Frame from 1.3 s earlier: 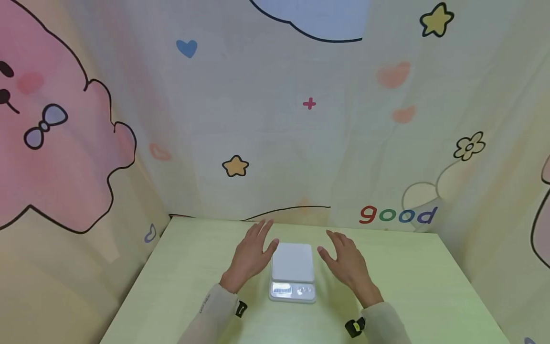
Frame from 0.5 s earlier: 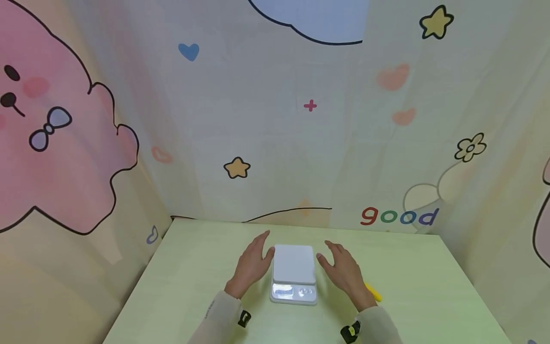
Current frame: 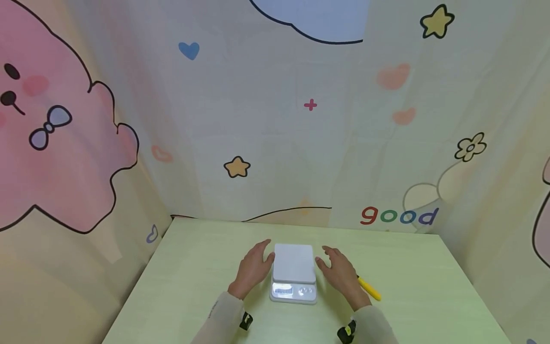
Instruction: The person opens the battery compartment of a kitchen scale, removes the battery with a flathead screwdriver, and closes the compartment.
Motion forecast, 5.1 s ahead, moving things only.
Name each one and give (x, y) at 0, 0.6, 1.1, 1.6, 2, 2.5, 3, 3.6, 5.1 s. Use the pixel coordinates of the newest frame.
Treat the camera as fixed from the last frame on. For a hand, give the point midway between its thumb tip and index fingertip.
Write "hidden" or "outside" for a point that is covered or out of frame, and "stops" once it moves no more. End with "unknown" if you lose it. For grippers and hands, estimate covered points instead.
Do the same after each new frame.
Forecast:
white kitchen scale: (294, 273) (294, 273) (294, 273) (294, 273) (294, 273) (293, 272) (294, 271) (296, 269) (297, 257)
left hand: (275, 241) (276, 250) (277, 254) (277, 257) (278, 257) (278, 256) (279, 256) (280, 254) (279, 246)
right hand: (319, 248) (315, 255) (313, 259) (314, 260) (314, 260) (314, 259) (315, 260) (318, 255) (318, 248)

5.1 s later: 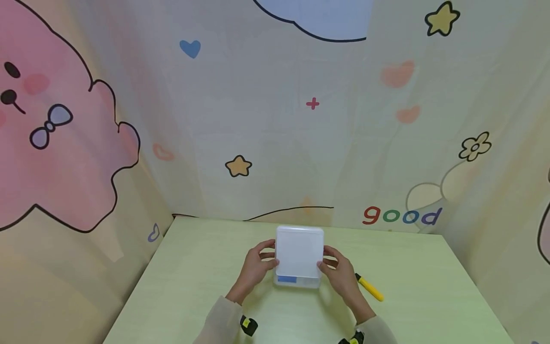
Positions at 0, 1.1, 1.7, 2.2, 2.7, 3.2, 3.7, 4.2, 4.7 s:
right hand: (320, 248) (319, 250) (318, 251) (318, 254) (317, 255) (317, 256) (318, 258) stops

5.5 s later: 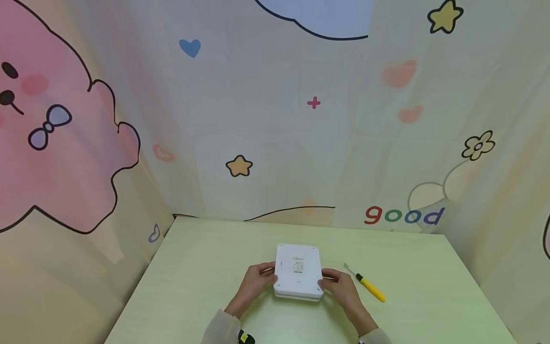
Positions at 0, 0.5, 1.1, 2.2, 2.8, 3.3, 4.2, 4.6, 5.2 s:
left hand: (280, 264) (281, 268) (280, 269) (275, 247) (280, 238) (283, 239) (282, 243) (281, 246) (279, 250)
right hand: (320, 269) (320, 273) (320, 274) (322, 278) (317, 286) (317, 289) (322, 289) (325, 288) (330, 281)

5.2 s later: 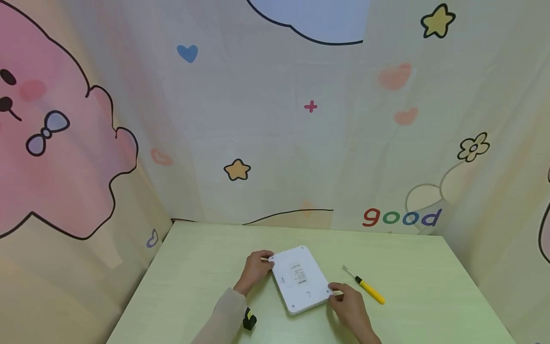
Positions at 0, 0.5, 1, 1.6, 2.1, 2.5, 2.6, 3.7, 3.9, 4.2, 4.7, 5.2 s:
left hand: (278, 253) (276, 257) (274, 259) (273, 264) (274, 269) (274, 271) (274, 272) (271, 267) (270, 264) (271, 261) stops
right hand: (329, 284) (330, 277) (330, 270) (330, 263) (329, 258) (327, 255) (326, 254) (327, 250) (328, 251) (325, 255) (313, 264) (305, 272)

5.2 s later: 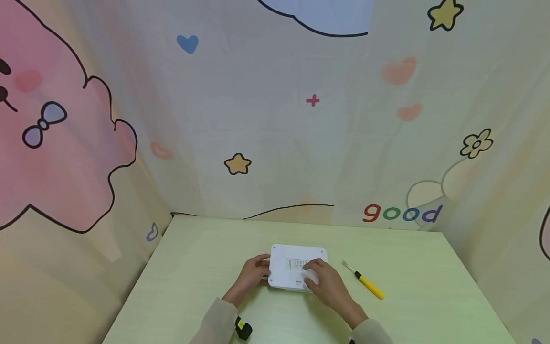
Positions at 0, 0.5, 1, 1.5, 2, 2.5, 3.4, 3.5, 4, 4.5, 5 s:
small white battery cover: (298, 277) (298, 277) (297, 276) (295, 276) (294, 276) (294, 276) (295, 272) (295, 271) (296, 269) (299, 266) (307, 263)
right hand: (305, 268) (301, 271) (300, 272) (300, 272) (299, 274) (299, 274) (302, 270) (302, 270) (302, 265) (305, 261) (313, 258)

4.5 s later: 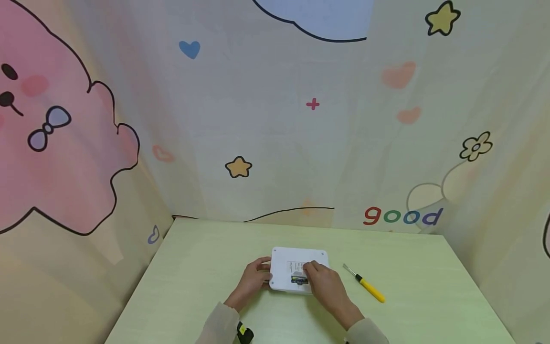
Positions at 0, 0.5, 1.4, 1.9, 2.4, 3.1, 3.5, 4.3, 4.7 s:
small white battery cover: (300, 269) (308, 266) (333, 255) (349, 251) (359, 248) (366, 255) stops
right hand: (306, 264) (314, 261) (337, 250) (352, 245) (361, 244) (367, 250) (366, 254) stops

